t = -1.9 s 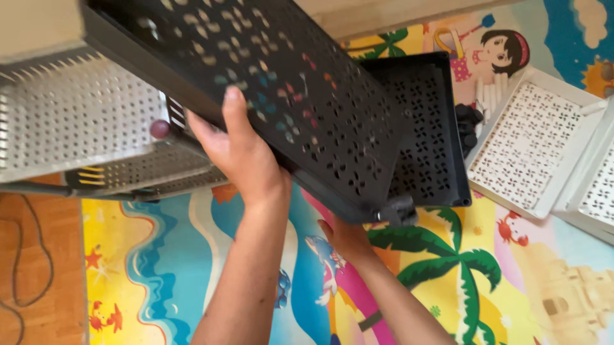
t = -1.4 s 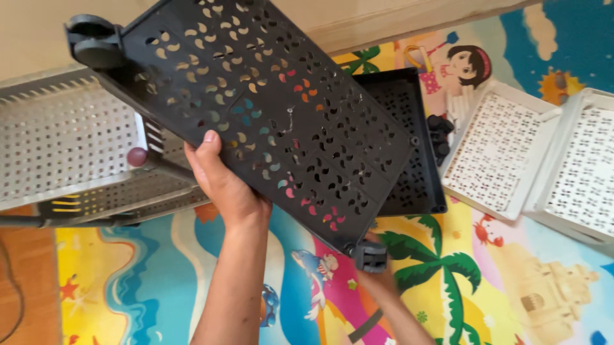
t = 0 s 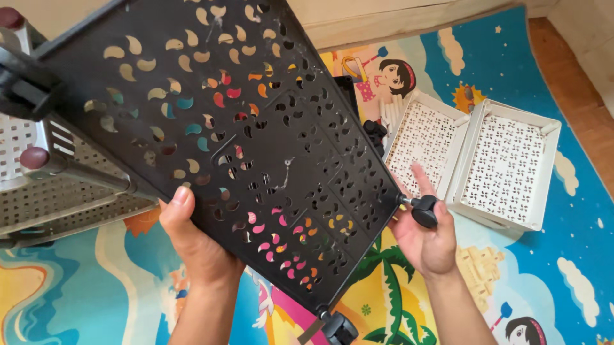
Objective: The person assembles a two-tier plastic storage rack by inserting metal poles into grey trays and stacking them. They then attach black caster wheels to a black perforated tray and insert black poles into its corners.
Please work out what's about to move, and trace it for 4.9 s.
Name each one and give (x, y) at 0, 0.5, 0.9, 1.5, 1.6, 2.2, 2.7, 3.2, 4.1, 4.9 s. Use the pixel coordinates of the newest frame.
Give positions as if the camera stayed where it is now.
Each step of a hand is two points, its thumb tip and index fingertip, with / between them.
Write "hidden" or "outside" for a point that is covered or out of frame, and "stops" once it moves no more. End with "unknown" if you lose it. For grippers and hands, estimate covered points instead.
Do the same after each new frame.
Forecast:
black perforated tray with caster wheels: (235, 149) (232, 152) (236, 151) (374, 87) (390, 124) (370, 164) (368, 192) (355, 206) (376, 294) (369, 281)
stack of black perforated trays: (347, 96) (347, 96) (347, 96) (347, 96) (347, 96) (347, 96) (347, 96) (347, 96) (347, 96) (337, 114)
left hand: (183, 193)/(190, 152) (187, 195)/(178, 152) (198, 195)/(184, 154) (370, 185)/(362, 164) (389, 195)/(400, 174) (278, 180)/(242, 156) (269, 206)/(277, 205) (247, 225)/(259, 222) (276, 232)/(287, 239) (288, 169)/(301, 170)
right hand: (443, 205)/(412, 165) (429, 199)/(388, 175) (425, 193)/(390, 169) (418, 225)/(422, 169) (437, 221)/(438, 168) (431, 210)/(415, 202) (427, 232)/(409, 220) (348, 298)/(348, 280) (409, 334)/(401, 318) (397, 319)/(385, 306)

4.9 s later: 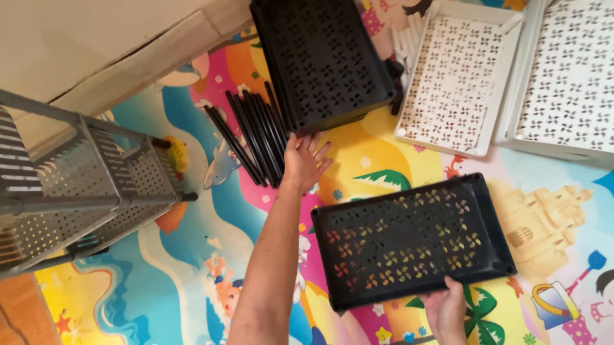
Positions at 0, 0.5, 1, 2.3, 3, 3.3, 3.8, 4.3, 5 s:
black perforated tray with caster wheels: (411, 241) (370, 207) (358, 209) stops
stack of black perforated trays: (321, 56) (305, 57) stops
black pole: hidden hidden hidden (257, 111) (319, 119) (358, 204) (374, 243) (377, 234) (400, 231)
black pole: hidden hidden hidden (255, 117) (303, 116) (342, 204) (356, 242) (363, 234) (266, 227)
black pole: hidden hidden hidden (250, 112) (291, 123) (328, 204) (341, 241) (354, 234) (255, 213)
left hand: (294, 133)/(313, 129) (278, 217)/(272, 211) (286, 229)/(276, 212) (283, 236)/(275, 218) (271, 212)/(261, 198) (316, 247)/(320, 203) (369, 286)/(384, 243) (373, 266)/(384, 248) (276, 205)/(268, 203)
right hand: (448, 280)/(432, 266) (401, 240)/(386, 232) (368, 223)/(375, 215) (264, 151)/(276, 149) (299, 185)/(291, 179) (338, 268)/(326, 263) (359, 304)/(348, 308) (372, 300)/(407, 272) (395, 287)/(386, 279)

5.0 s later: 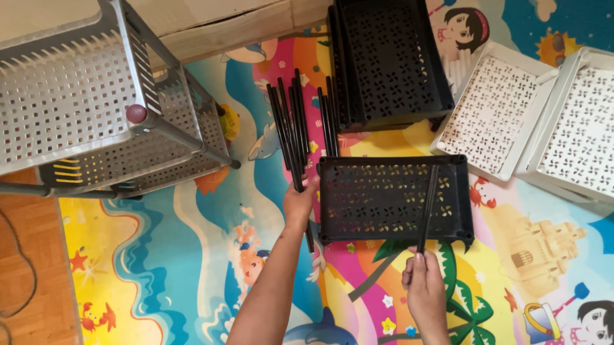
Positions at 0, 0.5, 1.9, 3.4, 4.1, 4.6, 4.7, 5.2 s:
black perforated tray with caster wheels: (394, 199) (400, 201) (407, 184) (437, 151) (438, 138) (437, 132) (429, 128) (408, 118)
black pole: (428, 213) (406, 217) (445, 202) (367, 84) (309, 57) (320, 54) (325, 46) (333, 23)
black pole: (301, 196) (315, 185) (350, 168) (335, 208) (360, 259) (361, 245) (368, 252) (432, 256)
black pole: (295, 182) (322, 185) (339, 179) (308, 167) (299, 163) (306, 160) (301, 156) (291, 146)
left hand: (316, 177)/(306, 177) (341, 190)/(338, 190) (371, 215)/(356, 176) (355, 183)/(351, 168) (336, 176)/(336, 164) (340, 167)/(340, 160) (334, 162)/(334, 150) (324, 145)/(321, 133)
right hand: (418, 258)/(408, 253) (427, 263)/(425, 236) (535, 260)/(511, 222) (384, 260)/(370, 262) (390, 304)/(386, 307) (387, 278)/(381, 260) (398, 291)/(394, 272) (490, 296)/(487, 265)

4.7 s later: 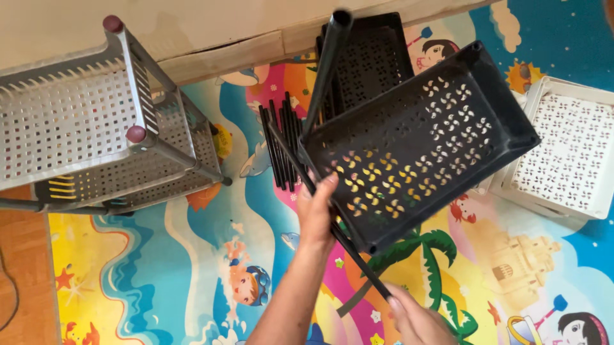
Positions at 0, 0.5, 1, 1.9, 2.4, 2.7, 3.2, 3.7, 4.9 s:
black perforated tray with caster wheels: (417, 149) (397, 140) (375, 138) (382, 134) (364, 139) (351, 160) (352, 192) (354, 216) (353, 219)
black pole: (324, 75) (332, 56) (433, 98) (334, 76) (272, 109) (213, 119) (226, 133) (240, 167) (339, 271)
black pole: (363, 266) (424, 268) (423, 250) (487, 211) (407, 225) (300, 275) (271, 286) (272, 298) (295, 307)
black pole: (301, 172) (292, 163) (283, 159) (301, 182) (354, 256) (465, 312) (516, 193) (517, 180) (503, 167)
left hand: (332, 178)/(332, 168) (322, 162)/(319, 152) (331, 169)/(322, 156) (327, 169)/(325, 162) (299, 174)/(306, 178) (258, 178)/(275, 175) (262, 187)/(279, 187) (266, 203)/(278, 201) (286, 242)/(289, 217)
right hand: (392, 304)/(388, 285) (479, 305)/(474, 276) (491, 286)/(448, 241) (389, 251)/(375, 246) (404, 288)/(396, 284) (465, 312)/(450, 301) (565, 247)/(568, 225) (580, 222)/(574, 202) (579, 202)/(551, 182)

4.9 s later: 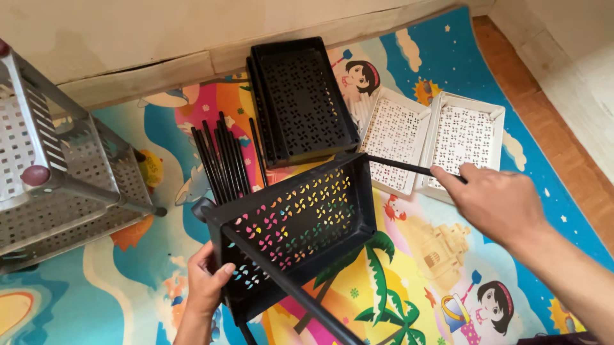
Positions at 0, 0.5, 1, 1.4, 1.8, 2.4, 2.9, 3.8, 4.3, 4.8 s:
black perforated tray with caster wheels: (296, 232) (293, 226) (309, 208) (312, 213) (309, 212) (310, 210) (302, 227) (289, 224) (289, 220) (285, 223)
black pole: (288, 286) (284, 293) (293, 317) (270, 331) (277, 331) (267, 328) (245, 288) (205, 194) (200, 192) (196, 194)
black pole: (247, 334) (257, 331) (272, 329) (275, 330) (278, 330) (283, 331) (257, 318) (232, 305) (220, 301) (227, 296)
black pole: (413, 169) (410, 157) (435, 159) (468, 145) (449, 140) (459, 143) (443, 166) (363, 158) (354, 149) (357, 153)
left hand: (230, 266)/(231, 240) (240, 279)/(238, 252) (263, 305)/(255, 277) (257, 323)/(249, 281) (264, 313)/(255, 278) (266, 305)/(250, 269) (237, 261)/(235, 244) (217, 235)/(225, 230) (215, 232)/(223, 228) (218, 256)/(228, 255)
right hand: (466, 191)/(447, 177) (452, 182)/(450, 170) (465, 185)/(463, 168) (512, 174)/(506, 161) (512, 177)/(509, 161) (490, 172)/(493, 155) (473, 174)/(484, 148) (367, 149)/(363, 150) (356, 142)/(355, 142) (339, 172)/(350, 174)

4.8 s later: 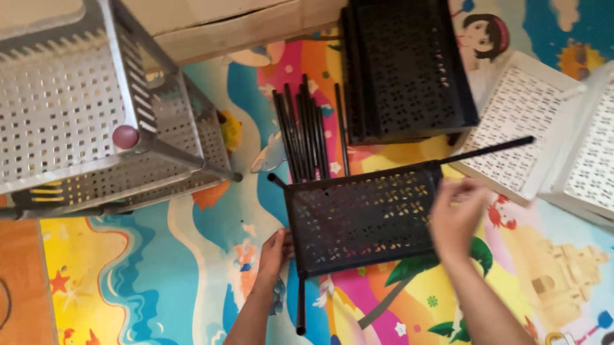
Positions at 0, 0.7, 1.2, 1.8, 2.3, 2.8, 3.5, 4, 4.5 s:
black pole: (342, 129) (330, 118) (317, 93) (411, 159) (444, 188) (499, 232) (539, 295) (520, 263) (519, 249)
left hand: (282, 232)/(292, 231) (286, 228)/(294, 238) (281, 227)/(290, 235) (275, 223)/(285, 234) (271, 222)/(282, 235) (268, 224)/(278, 233) (445, 284)/(441, 259) (456, 247)/(454, 229) (454, 240)/(449, 230)
right hand: (446, 173)/(461, 177) (317, 151)/(329, 144) (333, 134)/(336, 113) (403, 191)/(414, 171) (424, 209)/(420, 187) (497, 281)/(500, 256) (569, 321)/(568, 310) (546, 288)/(545, 287) (550, 265)/(547, 265)

